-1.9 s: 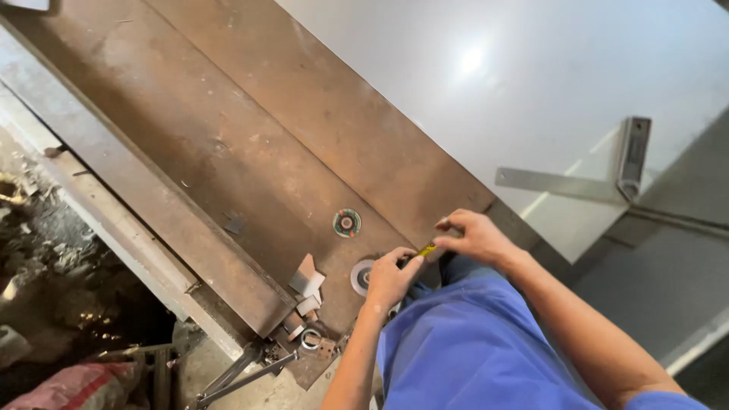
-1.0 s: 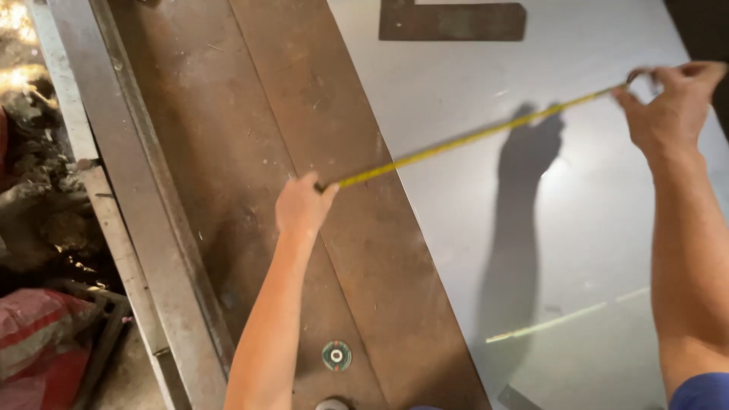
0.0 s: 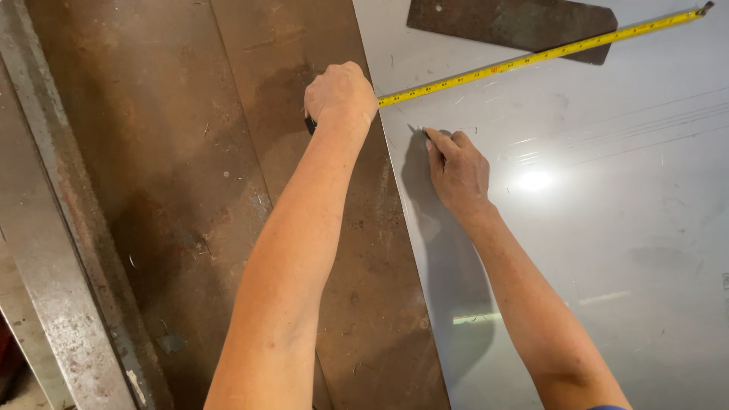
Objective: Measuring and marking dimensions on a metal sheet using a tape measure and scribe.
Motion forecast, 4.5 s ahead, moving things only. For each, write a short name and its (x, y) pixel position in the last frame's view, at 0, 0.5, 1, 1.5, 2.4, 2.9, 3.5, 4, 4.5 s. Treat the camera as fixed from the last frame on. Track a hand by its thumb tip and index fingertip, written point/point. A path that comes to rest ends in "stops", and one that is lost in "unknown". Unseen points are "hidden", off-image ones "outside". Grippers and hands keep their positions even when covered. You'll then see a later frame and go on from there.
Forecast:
thin dark metal scribe: (428, 136) (412, 133) (414, 131) (413, 130) (404, 115) stops
right hand: (431, 142)/(428, 130) (419, 143)/(414, 127) (418, 142)/(414, 126) (418, 142)/(414, 127) (410, 134)/(403, 111) stops

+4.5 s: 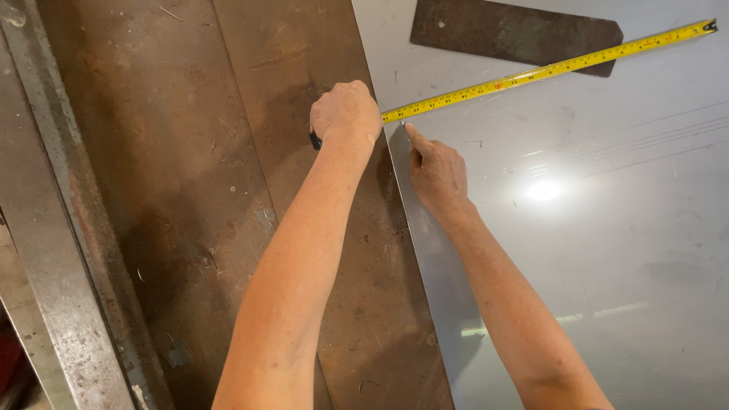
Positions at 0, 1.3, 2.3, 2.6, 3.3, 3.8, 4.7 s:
black tape measure with yellow blade: (317, 139) (319, 139) (320, 141) (320, 140) (339, 382) outside outside
thin dark metal scribe: (408, 129) (407, 127) (407, 127) (407, 125) (448, 389) outside outside
left hand: (360, 112)/(355, 109) (361, 110)/(358, 109) (361, 110)/(359, 110) (360, 108)/(359, 110) (356, 352)/(349, 350) outside outside
right hand: (417, 151)/(407, 125) (418, 146)/(406, 124) (419, 144)/(407, 122) (423, 146)/(409, 122) (446, 397)/(445, 395) outside outside

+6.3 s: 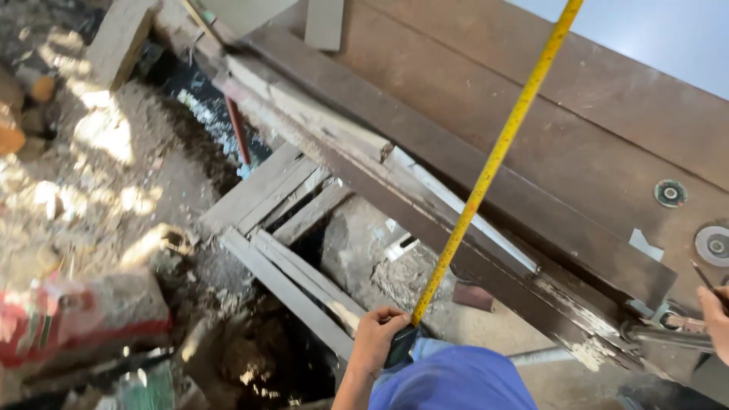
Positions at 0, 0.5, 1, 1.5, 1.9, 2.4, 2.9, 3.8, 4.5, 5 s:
black tape measure with yellow blade: (400, 346) (342, 233) (313, 134) (329, 36) outside outside outside outside outside outside
thin dark metal scribe: (710, 285) (649, 239) (592, 194) (407, 65) (417, 60) outside outside outside stops
left hand: (407, 318)/(410, 320) (359, 211)/(359, 216) (327, 114)/(328, 121) (342, 17)/(343, 26) outside outside outside outside outside outside

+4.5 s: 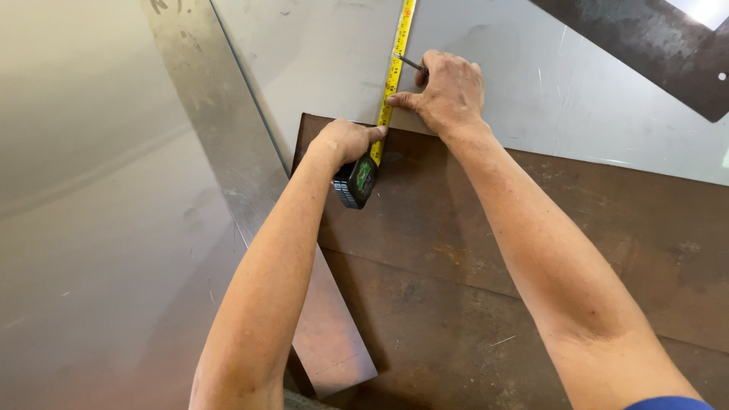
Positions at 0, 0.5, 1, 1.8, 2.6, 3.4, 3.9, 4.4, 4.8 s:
thin dark metal scribe: (411, 64) (414, 64) (414, 63) (422, 75) (407, 110) (416, 117) (407, 109) (407, 109) (511, 242)
left hand: (387, 130)/(365, 142) (386, 139)/(372, 144) (387, 137)/(369, 146) (391, 122)/(363, 133) (392, 118)/(365, 130) stops
right hand: (386, 105)/(421, 86) (388, 106)/(424, 87) (388, 104)/(422, 87) (429, 85)/(427, 74) (421, 115)/(409, 105) (439, 121)/(437, 125) (422, 109)/(409, 106) (422, 107)/(408, 106) (496, 114)/(496, 118)

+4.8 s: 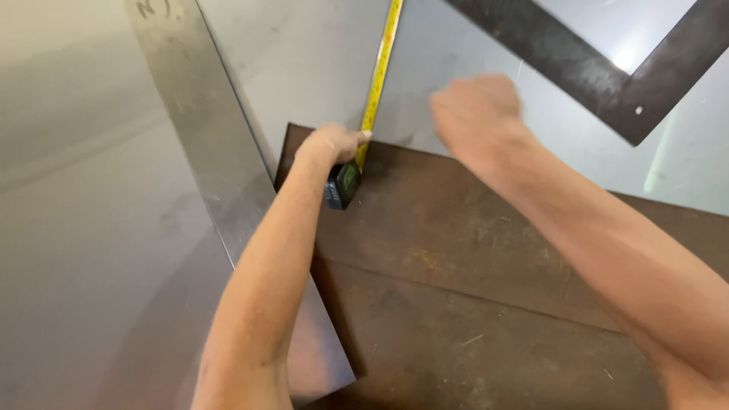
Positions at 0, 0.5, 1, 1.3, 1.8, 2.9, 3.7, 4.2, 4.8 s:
black tape measure with yellow blade: (343, 184) (410, 326) outside outside outside outside stops
thin dark metal scribe: (480, 248) (598, 407) outside outside outside hidden outside outside outside
long steel straightedge strip: (221, 154) (221, 154) (221, 154) (221, 154) (208, 149) (522, 315) (571, 220) (572, 213) (562, 208)
left hand: (374, 132)/(348, 142) (442, 312)/(436, 295) outside outside (317, 376)/(262, 365) (552, 368)/(543, 351) (508, 222)/(508, 224) (531, 225)/(522, 235) (533, 223)/(515, 233)
right hand: (467, 133)/(467, 137) outside/(591, 398) outside outside outside outside outside outside outside

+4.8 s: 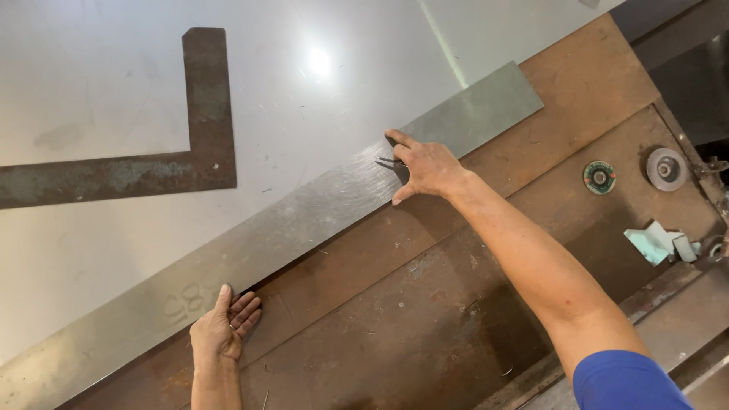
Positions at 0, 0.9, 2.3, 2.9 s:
thin dark metal scribe: (391, 161) (398, 165) (406, 160) (426, 149)
left hand: (224, 285)/(235, 294) (230, 288)/(243, 295) (245, 283)/(257, 290) (245, 283)/(257, 289)
right hand: (398, 203)/(403, 157) (403, 205)/(409, 163) (412, 198)/(419, 159) (417, 189)/(439, 160)

